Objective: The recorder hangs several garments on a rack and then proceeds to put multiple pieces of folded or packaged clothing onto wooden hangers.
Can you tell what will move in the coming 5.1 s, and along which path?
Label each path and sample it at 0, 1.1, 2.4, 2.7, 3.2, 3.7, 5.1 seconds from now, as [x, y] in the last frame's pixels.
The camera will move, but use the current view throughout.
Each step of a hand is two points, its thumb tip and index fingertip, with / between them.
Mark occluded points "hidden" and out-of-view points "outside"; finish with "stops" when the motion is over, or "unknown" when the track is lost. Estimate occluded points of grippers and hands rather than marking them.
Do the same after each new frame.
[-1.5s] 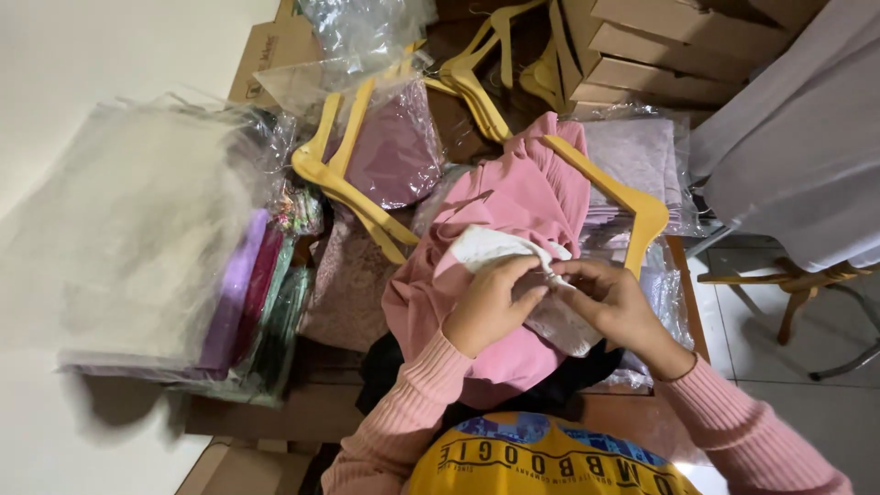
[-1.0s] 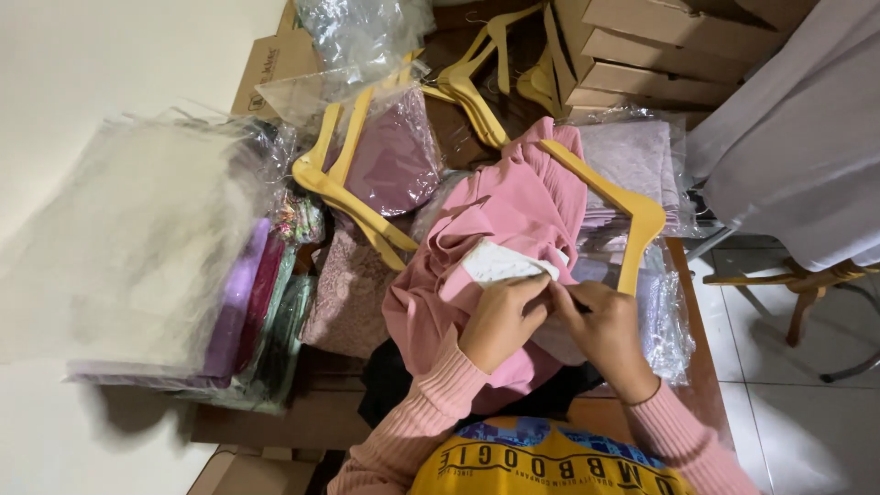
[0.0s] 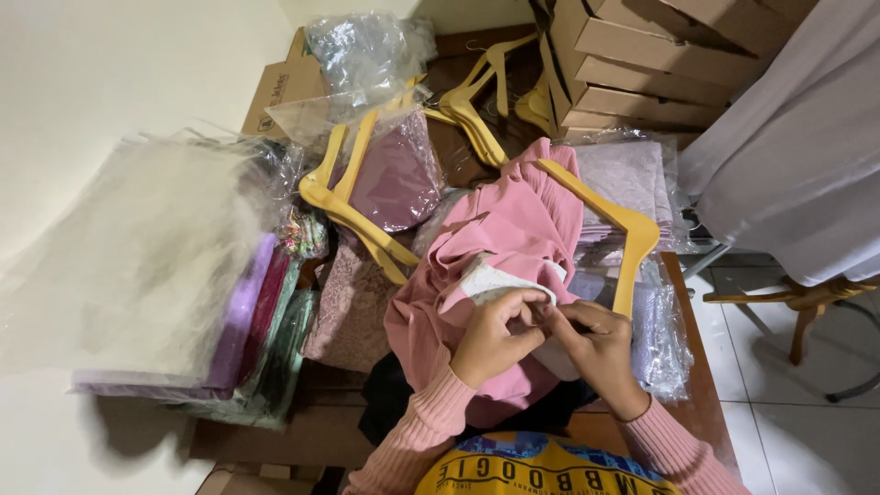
pink dress with white lace collar: [481, 268] [476, 280] [519, 308] [525, 311] [531, 312] [548, 282] [526, 323]
wooden hanger: [639, 230] [639, 230] [638, 221] [684, 182] [742, 375] [704, 296] [642, 252]
left hand: [545, 335]/[548, 301] [570, 279]/[543, 251] [483, 251]/[469, 238] [512, 222]/[507, 210] [513, 167]/[517, 170] [542, 264]/[544, 269] [568, 288]/[567, 242]
right hand: [552, 311]/[551, 313] [582, 251]/[579, 256] [619, 262]/[639, 262] [660, 255]/[670, 240] [737, 413]/[755, 391] [673, 340]/[674, 335] [650, 294]/[672, 264]

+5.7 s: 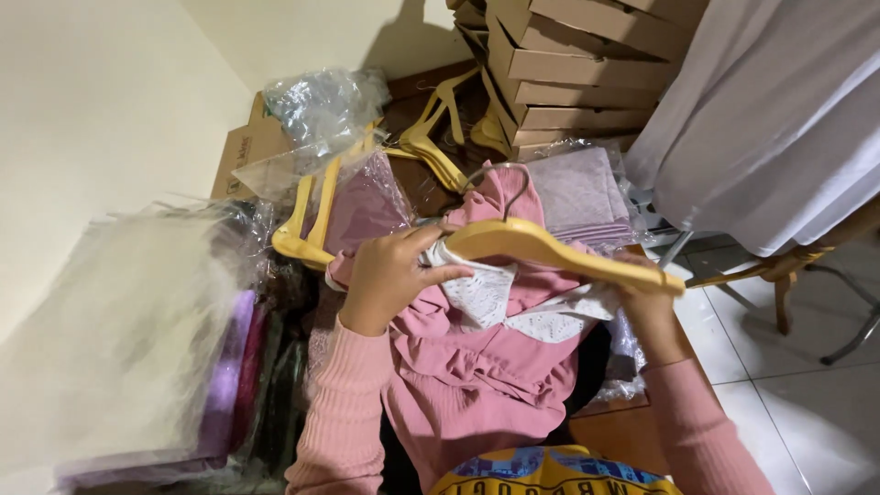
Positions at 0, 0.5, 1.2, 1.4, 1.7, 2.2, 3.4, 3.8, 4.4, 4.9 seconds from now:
pink dress with white lace collar: [488, 337] [484, 338] [484, 346] [486, 351] [502, 345] [521, 312] [499, 314] stops
wooden hanger: [512, 239] [492, 243] [485, 226] [486, 230] [551, 185] [624, 186] [589, 248] [589, 248] [589, 248] [583, 250]
left hand: [470, 273]/[449, 226] [446, 270]/[435, 229] [450, 261]/[435, 224] [454, 256]/[440, 220] [514, 258]/[477, 199] [483, 318]/[481, 304] [525, 367]/[520, 341] [524, 357]/[523, 338] [538, 363]/[532, 355] [472, 358]/[461, 357]
right hand: [608, 268]/[635, 247] [653, 265]/[643, 246] [650, 294]/[634, 291] [647, 269]/[648, 250] [612, 305]/[622, 274] [658, 308]/[666, 294] [534, 358]/[527, 350] [549, 346]/[543, 337] [580, 304]/[580, 300] [596, 308]/[617, 283]

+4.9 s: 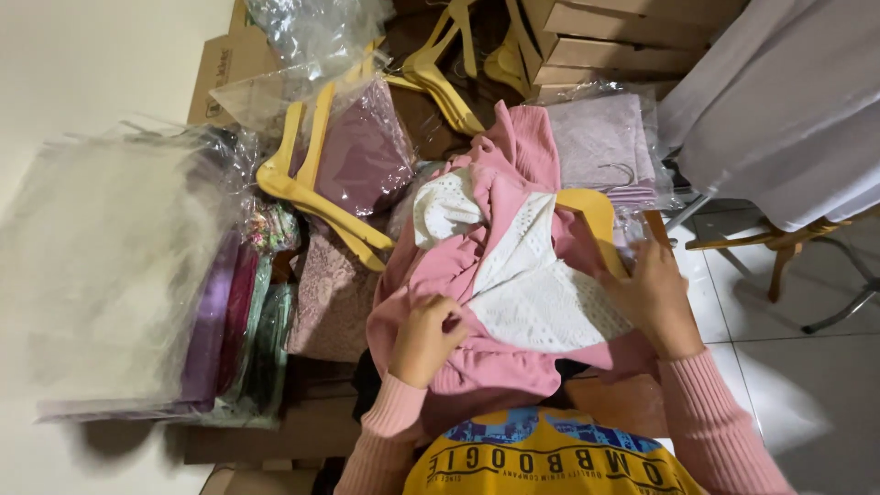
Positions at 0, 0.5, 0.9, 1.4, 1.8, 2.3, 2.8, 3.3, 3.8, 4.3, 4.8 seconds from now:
pink dress with white lace collar: [495, 268] [516, 286] [539, 287] [534, 287] [526, 295] [509, 286] [450, 318] [438, 308] [483, 402] stops
wooden hanger: [593, 206] [609, 180] [652, 203] [614, 183] [606, 203] [620, 186] [577, 222] stops
dusty pink lace garment: [330, 302] [330, 302] [330, 302] [330, 302] [330, 302] [330, 302] [330, 302] [326, 303] [304, 319] [242, 368] [468, 257]
left hand: [465, 313]/[454, 313] [474, 185]/[459, 146] [455, 175]/[453, 167] [423, 175]/[424, 172] [413, 180]/[415, 178] [458, 242]/[438, 209] [367, 314]/[333, 308] [353, 326]/[324, 359] [330, 327]/[304, 328] [274, 380]/[208, 364] [368, 330]/[323, 289]
right hand: [599, 268]/[623, 242] [638, 300]/[649, 266] [651, 296]/[660, 263] [662, 285]/[666, 258] [635, 283]/[652, 246] [627, 266]/[644, 246] [538, 309]/[540, 263] [515, 332]/[513, 286] [514, 333]/[512, 289] [517, 293]/[514, 258] [601, 209]/[597, 167]

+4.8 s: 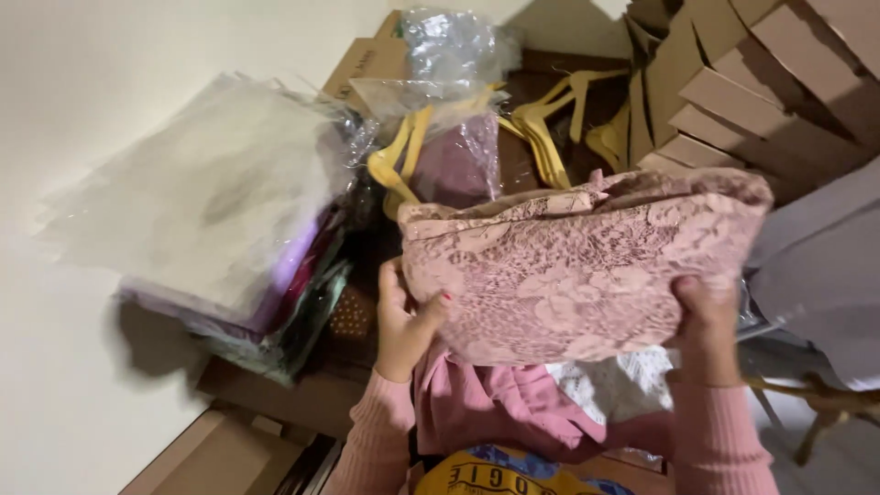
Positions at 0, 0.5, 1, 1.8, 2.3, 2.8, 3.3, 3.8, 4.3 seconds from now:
dusty pink lace garment: [571, 272] [580, 352] [578, 304] [559, 314] [586, 310] [590, 311] [587, 314] [576, 279] [577, 284]
left hand: [447, 305]/[417, 256] [433, 260]/[433, 265] [421, 255]/[403, 213] [501, 235]/[498, 215] [617, 405]/[621, 383] [558, 392]/[537, 398] [575, 287]/[533, 250] [657, 324]/[657, 299] [643, 314]/[639, 308]
right hand: [686, 286]/[694, 248] [711, 381]/[705, 354] [852, 392]/[785, 367] [641, 362]/[648, 322] [684, 323]/[668, 318] [741, 314]/[724, 293] [718, 331]/[699, 302] [686, 301]/[636, 304] [680, 301]/[675, 271]

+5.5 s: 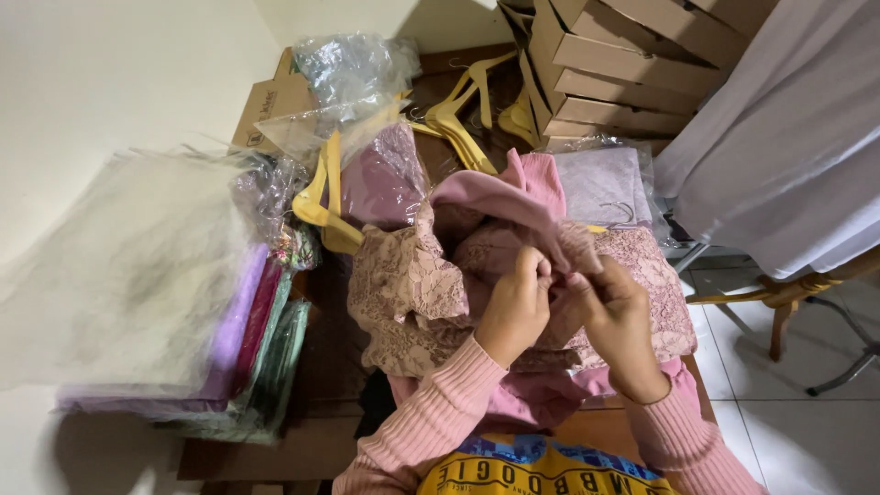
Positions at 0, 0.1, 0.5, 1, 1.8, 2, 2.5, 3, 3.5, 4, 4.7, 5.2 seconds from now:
dusty pink lace garment: [502, 268] [500, 269] [520, 275] [530, 291] [479, 290] [479, 290] [479, 290] [502, 287] [494, 287] [513, 294] [511, 286] [515, 271]
wooden hanger: [311, 210] [311, 210] [311, 210] [311, 210] [300, 226] [287, 184] [568, 147] [797, 192] [558, 244] [708, 268] [800, 347] [700, 281]
left hand: [547, 275]/[538, 264] [538, 272]/[534, 261] [492, 271]/[499, 257] [468, 288]/[476, 270] [351, 239]/[340, 239] [344, 221]/[339, 220] [525, 249]/[512, 197] [563, 353]/[553, 296] [484, 283]/[493, 259] [441, 210]/[435, 199] [480, 178]/[467, 187] [599, 185]/[592, 172]
right hand: [573, 280]/[572, 269] [584, 275]/[580, 270] [629, 272]/[619, 267] [685, 274]/[678, 263] [507, 341]/[500, 300] [505, 333]/[498, 292] [535, 256]/[548, 204] [707, 229]/[733, 220] [565, 273]/[560, 250] [676, 299]/[681, 275] [742, 337]/[733, 316] [636, 293]/[632, 277]

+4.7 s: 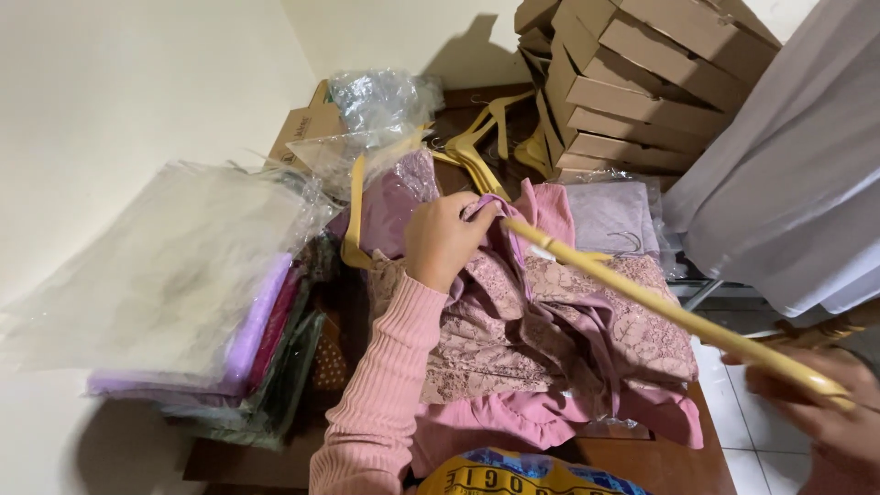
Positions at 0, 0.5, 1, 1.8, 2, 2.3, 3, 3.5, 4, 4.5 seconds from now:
dusty pink lace garment: [523, 309] [527, 293] [531, 271] [518, 236] [542, 239] [560, 223] [540, 303] [540, 324] [516, 319] [525, 327]
wooden hanger: [811, 382] [704, 307] [722, 312] [671, 279] [733, 272] [825, 289] [686, 286] [630, 255] [556, 209] [545, 261]
left hand: [497, 202]/[484, 210] [610, 213]/[603, 200] [505, 157]/[514, 116] [579, 233]/[593, 210] [545, 243]/[538, 189] [419, 170]/[413, 136] [526, 244]/[544, 216] [567, 269]/[562, 237] [511, 246]/[483, 198] [498, 293]/[477, 247]
right hand: [757, 375]/[748, 353] [646, 321]/[643, 305] [676, 320]/[677, 310] [622, 293]/[624, 263] [693, 290]/[671, 284] [757, 309]/[731, 300] [655, 303]/[649, 268] [608, 289]/[606, 272] [629, 317]/[641, 307] [694, 271]/[685, 259]

